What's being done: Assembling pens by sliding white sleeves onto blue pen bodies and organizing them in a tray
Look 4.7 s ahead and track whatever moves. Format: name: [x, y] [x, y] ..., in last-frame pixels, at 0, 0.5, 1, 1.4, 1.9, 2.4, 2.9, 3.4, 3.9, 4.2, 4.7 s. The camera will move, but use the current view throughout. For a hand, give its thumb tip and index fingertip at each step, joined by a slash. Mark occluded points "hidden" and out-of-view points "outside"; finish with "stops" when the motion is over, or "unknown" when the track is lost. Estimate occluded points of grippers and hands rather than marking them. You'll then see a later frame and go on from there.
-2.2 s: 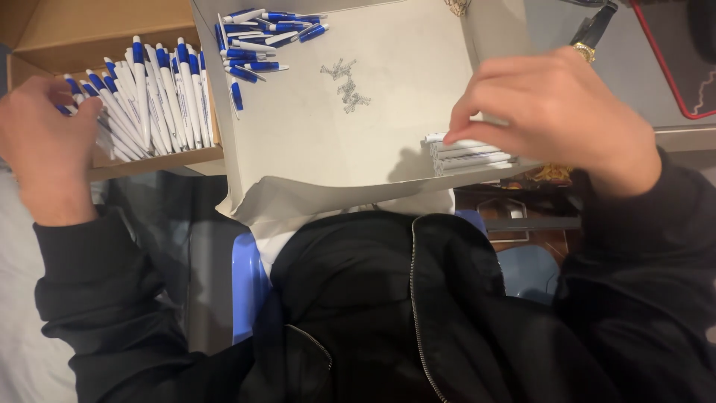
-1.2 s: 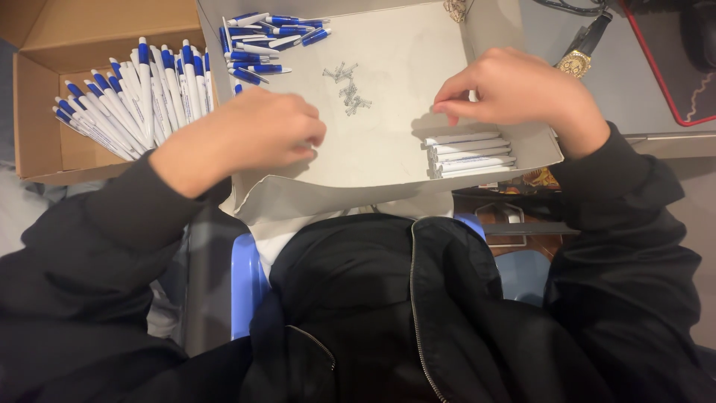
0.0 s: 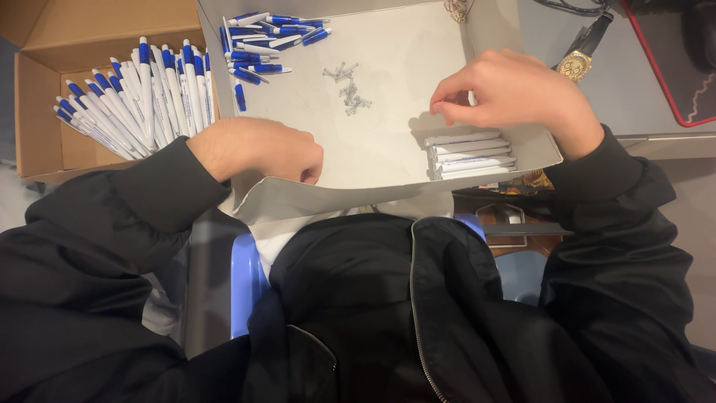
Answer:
thin white ink refill: hidden [332, 149] [346, 82] [350, 95] [351, 97] [351, 89] [352, 75] [352, 61] stops
left hand: [278, 174]/[282, 181] [320, 156]/[309, 154] [342, 85]/[332, 75] [334, 101]/[339, 89] [337, 97]/[328, 94] [331, 87]/[323, 88] [314, 69]/[306, 65] [313, 62]/[316, 69] [324, 59]/[321, 58] [329, 57]/[322, 61] [323, 62]/[318, 62]

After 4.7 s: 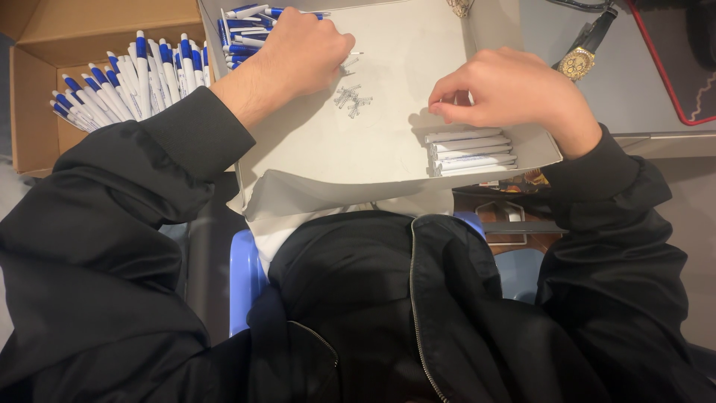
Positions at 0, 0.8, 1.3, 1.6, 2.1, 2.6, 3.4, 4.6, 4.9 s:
thin white ink refill: [355, 53] [353, 61] [353, 41] [345, 55] [322, 72] [302, 121] [354, 45] [418, 151] [423, 168]
left hand: [323, 59]/[318, 58] [336, 57]/[314, 66] [323, 51]/[315, 48] [317, 64]/[305, 59] [301, 81]/[278, 77] [267, 111]/[263, 120] [304, 43]/[308, 50] [366, 127]/[371, 155] [371, 142]/[370, 173]
right hand: [436, 107]/[437, 113] [439, 107]/[438, 113] [441, 106]/[440, 111] [447, 102]/[441, 105] [451, 84]/[465, 93] [446, 104]/[461, 113] [445, 110]/[455, 117] [423, 151]/[442, 148] [420, 160]/[439, 156]

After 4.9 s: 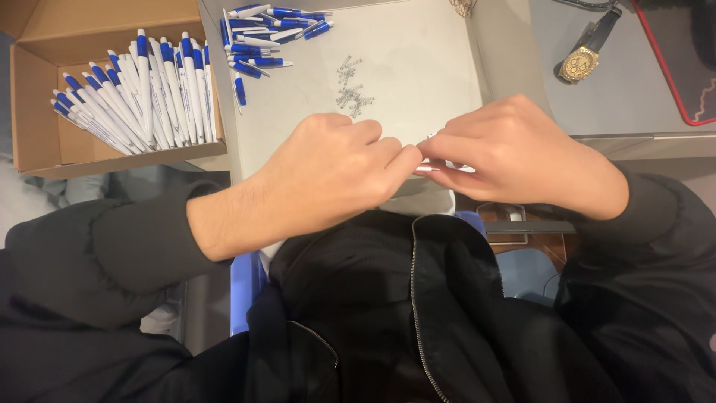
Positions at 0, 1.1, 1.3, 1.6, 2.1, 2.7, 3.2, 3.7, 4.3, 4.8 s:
thin white ink refill: [426, 169] [427, 183] [426, 180] [429, 180] [410, 150] [404, 156] [402, 156] [401, 159] [396, 158] [386, 157]
white pen barrel: [464, 136] [464, 136] [464, 136] [464, 136] [464, 136] [464, 136] [464, 136] [464, 136] [464, 136] [444, 98]
small metal spring: hidden hidden hidden hidden [437, 149] [420, 154] [409, 155] [408, 158] [401, 157] [393, 156]
left hand: [373, 143]/[372, 174] [374, 145]/[375, 180] [366, 142]/[368, 183] [371, 142]/[377, 176] [399, 154]/[384, 138] [389, 155]/[355, 163] [376, 153]/[357, 166] [376, 155]/[349, 173] [368, 154]/[345, 172] [366, 158]/[334, 176]
right hand: [423, 161]/[442, 156] [424, 165]/[436, 167] [422, 163]/[433, 164] [428, 160]/[428, 162] [447, 145]/[451, 146] [437, 151]/[444, 154] [464, 193]/[459, 159] [479, 315]/[461, 272] [463, 157]/[438, 163] [444, 102]/[442, 85]

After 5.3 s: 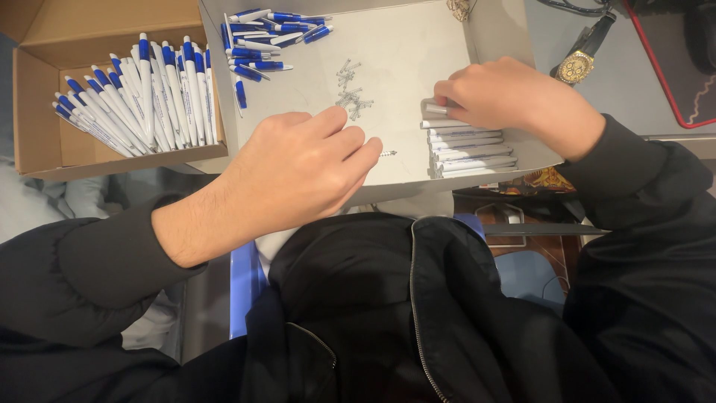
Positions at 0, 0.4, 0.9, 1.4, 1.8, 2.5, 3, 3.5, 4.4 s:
white pen barrel: [441, 109] [439, 91] [444, 147] [430, 162] [406, 163] [400, 170] [404, 153] [388, 157] hidden
left hand: [350, 144]/[340, 165] [344, 142]/[365, 141] [371, 147]/[341, 169] [374, 156]/[348, 170] [394, 166]/[373, 159] [381, 169]/[355, 172] [381, 148]/[345, 160] [371, 154]/[342, 157] [347, 138]/[338, 161]
right hand: [454, 109]/[454, 106] [454, 95]/[448, 87] [428, 144]/[443, 137] [418, 160]/[430, 151] [412, 165]/[436, 157] [415, 162]/[422, 143] [445, 46]/[459, 37] [471, 38]/[482, 41] [487, 36]/[474, 41]

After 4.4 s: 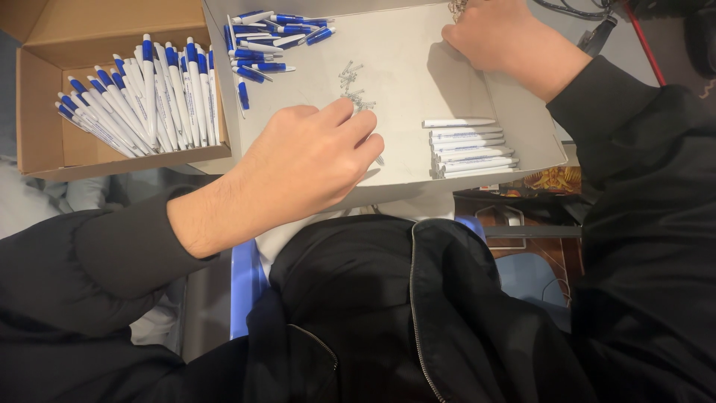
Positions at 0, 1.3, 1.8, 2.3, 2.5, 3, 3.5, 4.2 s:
left hand: [349, 139]/[340, 162] [324, 142]/[340, 168] [328, 141]/[344, 168] [331, 144]/[349, 166] [330, 142]/[355, 159] [386, 162]/[355, 160] [387, 160]/[354, 164] [384, 160]/[361, 163]
right hand: [488, 39]/[475, 43] [483, 35]/[474, 41] [482, 42]/[473, 44] [480, 31]/[467, 36] [443, 41]/[450, 40] [399, 151]/[397, 150] [390, 154]/[391, 155] [387, 153]/[386, 155]

